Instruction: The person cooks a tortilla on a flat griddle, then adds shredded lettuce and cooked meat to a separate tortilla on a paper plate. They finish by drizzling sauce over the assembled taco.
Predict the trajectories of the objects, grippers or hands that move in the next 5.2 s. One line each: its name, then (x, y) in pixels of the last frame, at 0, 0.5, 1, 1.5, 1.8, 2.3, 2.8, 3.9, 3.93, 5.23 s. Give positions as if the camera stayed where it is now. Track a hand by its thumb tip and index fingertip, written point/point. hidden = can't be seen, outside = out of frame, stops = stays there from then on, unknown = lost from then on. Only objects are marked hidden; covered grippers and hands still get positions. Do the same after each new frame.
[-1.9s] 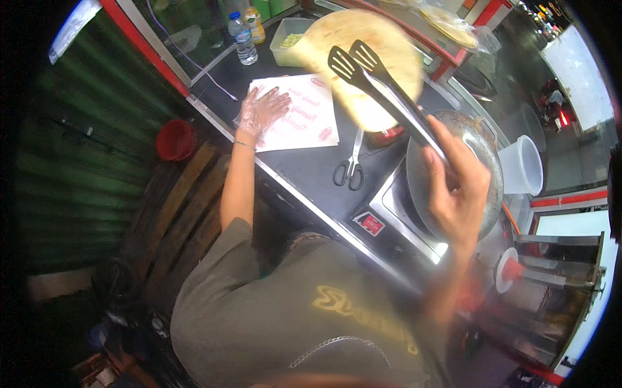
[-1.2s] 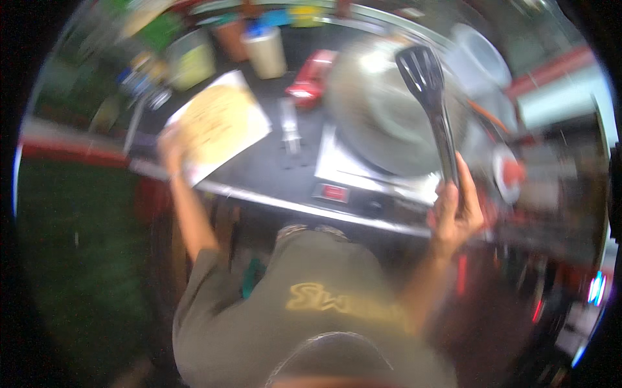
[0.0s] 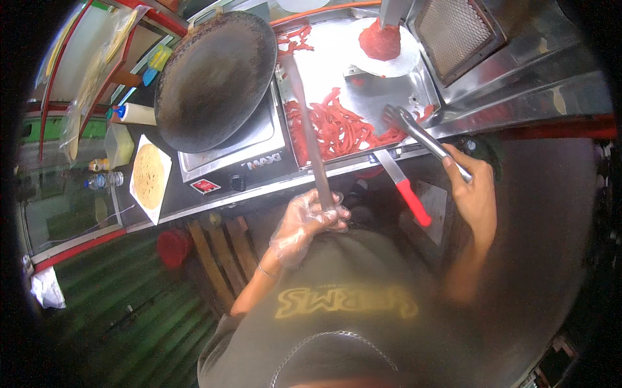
slotted metal tongs: (426, 141) (341, 140) (327, 91) (348, 116) (348, 115) (369, 156) (408, 221) (416, 121) (414, 115) (336, 126)
long wooden spatula: (310, 136) (206, 134) (172, 131) (193, 136) (189, 134) (163, 137) (144, 148) (148, 110) (148, 110) (147, 141)
pile of red meat strips: (332, 128) (311, 128) (281, 99) (216, 109) stops
left hand: (339, 210)/(338, 201) (241, 225)/(246, 218) (179, 184)/(193, 180) (188, 185)/(188, 176) (185, 186)/(188, 179) (169, 188)/(179, 192) (156, 194)/(168, 194) (152, 153)/(155, 147) (152, 154)/(156, 148) (171, 181)/(173, 173)
right hand: (450, 156)/(448, 146) (374, 153)/(367, 148) (389, 126)/(381, 107) (383, 148)/(384, 123) (366, 135)/(367, 118) (400, 173)/(393, 150) (432, 230)/(430, 217) (417, 137)/(427, 147) (417, 135)/(425, 149) (375, 151)/(370, 145)

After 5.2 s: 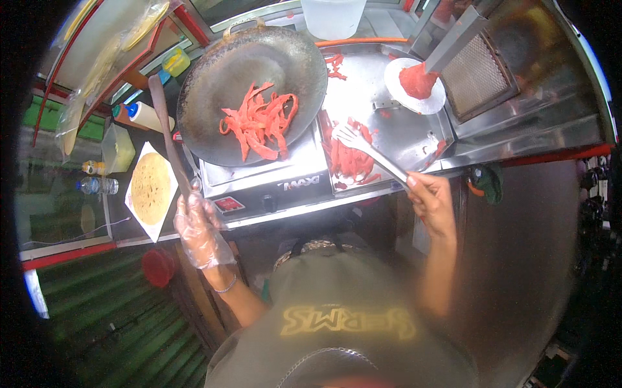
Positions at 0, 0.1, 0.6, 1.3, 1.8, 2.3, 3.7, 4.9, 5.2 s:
slotted metal tongs: (372, 153) (378, 140) (399, 156) (321, 129) (368, 136) (371, 164) (298, 138) (280, 90) (303, 127)
long wooden spatula: (171, 145) (169, 143) (226, 152) (182, 178) (212, 159) (185, 162) (188, 146) (207, 127) (191, 143)
pile of red meat strips: (259, 120) (259, 120) (259, 120) (259, 120) (259, 120) (259, 120) (248, 118) (245, 87) (238, 93)
left hand: (194, 194)/(194, 186) (199, 195)/(195, 186) (224, 206)/(214, 187) (200, 230)/(189, 214) (213, 212)/(204, 194) (193, 214)/(183, 198) (178, 200)/(177, 185) (191, 164)/(193, 145) (180, 178)/(181, 160)
right hand: (409, 178)/(400, 172) (411, 169)/(403, 159) (416, 172)/(414, 159) (373, 151)/(367, 137) (390, 157)/(389, 142) (394, 169)/(390, 153) (337, 163)/(331, 134) (297, 111)/(302, 96) (315, 137)/(320, 116)

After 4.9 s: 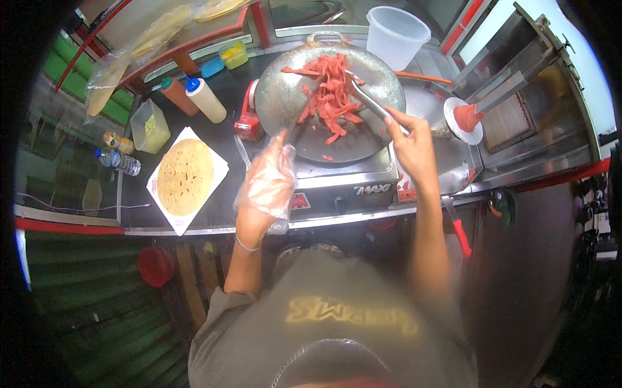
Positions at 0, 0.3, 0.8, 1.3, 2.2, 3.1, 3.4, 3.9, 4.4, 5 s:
slotted metal tongs: (374, 104) (395, 139) (398, 126) (416, 169) stops
long wooden spatula: (299, 118) (275, 131) (262, 116) (270, 118) (255, 119) (248, 128) (253, 129) (253, 129) (261, 123) (264, 122)
left hand: (278, 150)/(273, 134) (256, 163)/(256, 146) (243, 163)/(244, 144) (250, 162)/(249, 145) (237, 164)/(240, 152) (230, 173)/(232, 158) (233, 174)/(236, 158) (232, 174)/(231, 163) (240, 169)/(237, 156) (246, 168)/(241, 152)
right hand: (391, 125)/(390, 113) (406, 148)/(407, 132) (425, 161)/(427, 133) (420, 195)/(435, 184) (519, 245)/(520, 163) (474, 181)/(459, 130) (414, 197)/(400, 184) (371, 301)/(356, 281) (403, 279)/(396, 252) (422, 230)/(421, 199)

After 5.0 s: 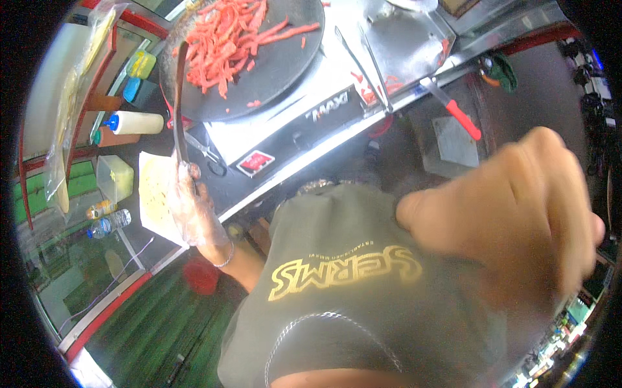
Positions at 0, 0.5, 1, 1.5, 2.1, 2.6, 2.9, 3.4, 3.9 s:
slotted metal tongs: (367, 68) (362, 63) (287, 39) (266, 37) (302, 23) (294, 25) (287, 41) (305, 16) (277, 33)
long wooden spatula: (179, 112) (179, 97) (202, 88) (194, 88) (166, 86) (188, 87) (169, 106) (175, 93) (199, 95)
pile of red meat strips: (225, 41) (225, 41) (222, 38) (213, 31) (216, 35) (223, 40) (208, 39) (217, 34) (230, 36)
left hand: (186, 166)/(178, 152) (189, 153)/(185, 141) (202, 142)/(192, 124) (196, 146)/(186, 128) (174, 132)/(168, 114) (175, 133)/(181, 126) (167, 149)/(173, 139) (176, 136)/(170, 117) (183, 135)/(182, 122)
right hand: (358, 171)/(332, 117) (373, 87)/(384, 63) (320, 48)/(317, 33) (297, 48)/(289, 26) (327, 32)/(322, 15) (331, 37)/(323, 18) (326, 45)/(305, 19) (335, 30)/(325, 7) (313, 43)/(294, 23)

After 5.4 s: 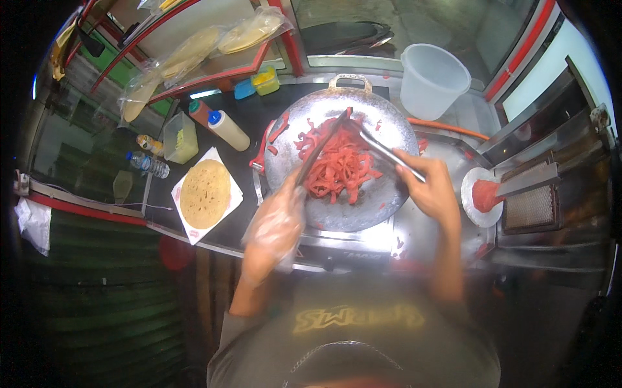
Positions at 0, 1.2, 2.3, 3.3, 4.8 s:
slotted metal tongs: (389, 155) (394, 182) hidden (393, 242) (343, 252)
long wooden spatula: (317, 150) (266, 175) (329, 211) (337, 211) (313, 201)
pile of red meat strips: (335, 160) (334, 146) stops
left hand: (292, 196)/(292, 177) (253, 224)/(250, 201) (309, 260)/(312, 247) (316, 264)/(317, 253) (289, 257)/(292, 251)
right hand: (406, 171)/(404, 152) (412, 211)/(414, 181) (397, 264)/(409, 243) (381, 279)/(395, 261) (352, 277)/(367, 257)

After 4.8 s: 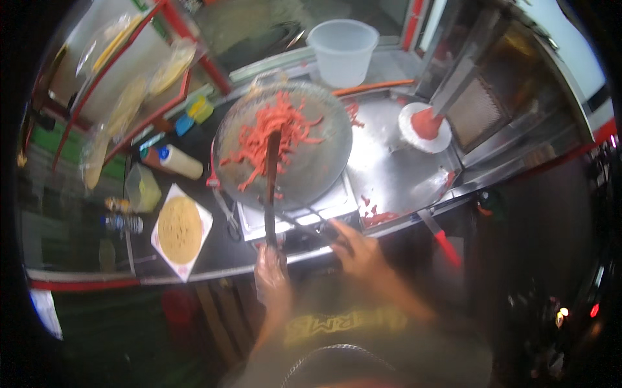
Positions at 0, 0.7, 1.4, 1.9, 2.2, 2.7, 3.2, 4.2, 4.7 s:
slotted metal tongs: (313, 225) (338, 205) (336, 218) (333, 217) (343, 204) (337, 204) (337, 202) (335, 202) (319, 148)
long wooden spatula: (270, 192) (283, 195) (313, 188) (292, 195) (281, 197) (280, 194) (279, 194) (292, 190) (246, 174)
left hand: (267, 251)/(271, 247) (274, 251)/(274, 239) (283, 257)/(279, 238) (279, 254)/(278, 240) (275, 250)/(273, 237) (275, 249)/(273, 238) (275, 248)/(274, 239) (276, 247)/(278, 239) (244, 212)/(240, 195)
right hand: (332, 246)/(336, 221) (342, 235)/(347, 210) (346, 240)/(350, 216) (346, 239)/(350, 213) (352, 235)/(358, 211) (345, 233)/(350, 208) (347, 231)/(351, 207) (344, 237)/(348, 213) (342, 167)/(340, 152)

